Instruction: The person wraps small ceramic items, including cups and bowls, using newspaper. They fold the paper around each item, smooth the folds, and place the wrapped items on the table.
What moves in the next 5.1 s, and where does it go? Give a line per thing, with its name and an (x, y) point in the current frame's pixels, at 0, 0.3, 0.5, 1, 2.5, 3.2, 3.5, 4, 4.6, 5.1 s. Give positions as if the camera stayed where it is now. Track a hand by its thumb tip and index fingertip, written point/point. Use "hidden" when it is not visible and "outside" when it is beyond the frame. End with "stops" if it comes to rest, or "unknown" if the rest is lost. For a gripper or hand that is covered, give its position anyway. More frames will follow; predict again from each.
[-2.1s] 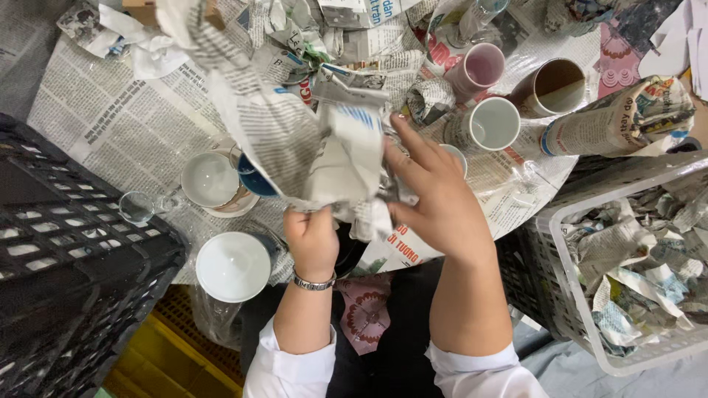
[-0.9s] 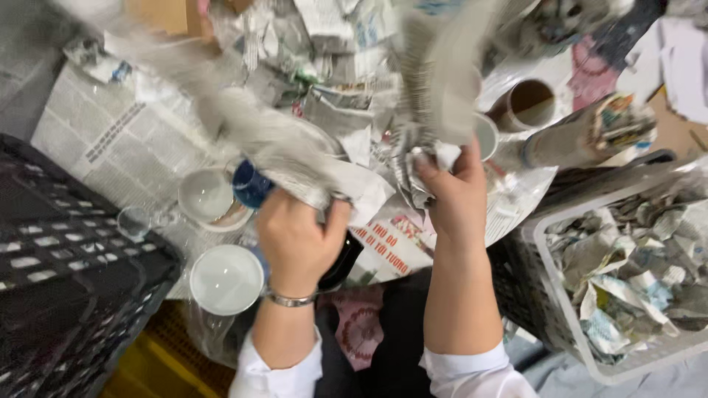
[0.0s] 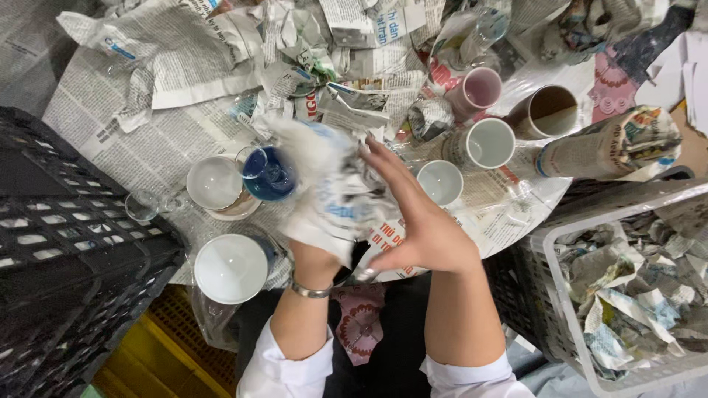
newspaper sheet with blue headline: (332, 193) (398, 162) (380, 189) (389, 188) (367, 120) (345, 140) (332, 141) (348, 145) (376, 187) (372, 200)
left hand: (351, 206)/(337, 183) (336, 195)/(335, 177) (319, 186)/(321, 172) (335, 189)/(315, 153) (278, 237)/(308, 144) (310, 208)/(323, 163) (325, 188)/(321, 163) (324, 187)/(322, 168) (345, 207)/(338, 175) (326, 182)/(323, 174)
right hand: (371, 264)/(369, 165) (406, 173)/(401, 166) (426, 166)/(421, 157) (412, 192)/(411, 168) (458, 150)/(468, 116) (402, 176)/(395, 162) (406, 164)/(439, 132) (462, 216)/(497, 102) (417, 188)/(414, 171) (410, 187)/(404, 176)

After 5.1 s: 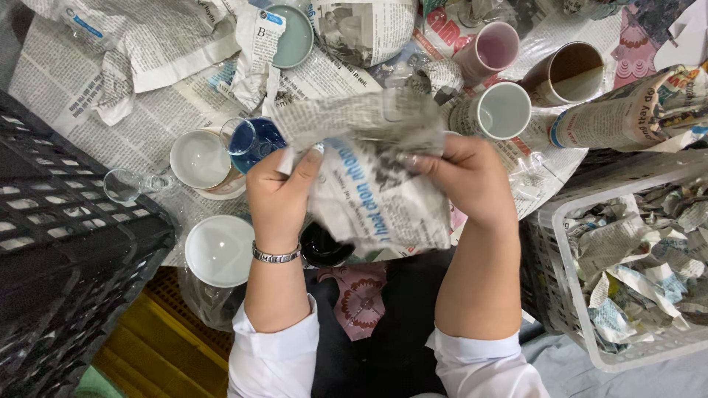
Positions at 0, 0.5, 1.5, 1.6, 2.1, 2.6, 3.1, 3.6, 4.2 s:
newspaper sheet with blue headline: (374, 177) (387, 212) (372, 153) (365, 150) (394, 183) (372, 144) (360, 180) (342, 148) (361, 141)
left hand: (322, 158)/(319, 149) (333, 184)/(339, 167) (322, 152)/(286, 106) (320, 149)/(277, 106) (360, 192)/(359, 171) (340, 162)/(338, 140) (331, 164)/(333, 128) (319, 158)/(315, 128) (328, 165)/(310, 132)
right hand: (416, 162)/(409, 150) (444, 168)/(434, 160) (424, 148)/(455, 71) (428, 129)/(434, 100) (411, 179)/(421, 130) (405, 156)/(403, 133) (390, 188)/(383, 172) (406, 170)/(407, 132) (382, 155)/(383, 148)

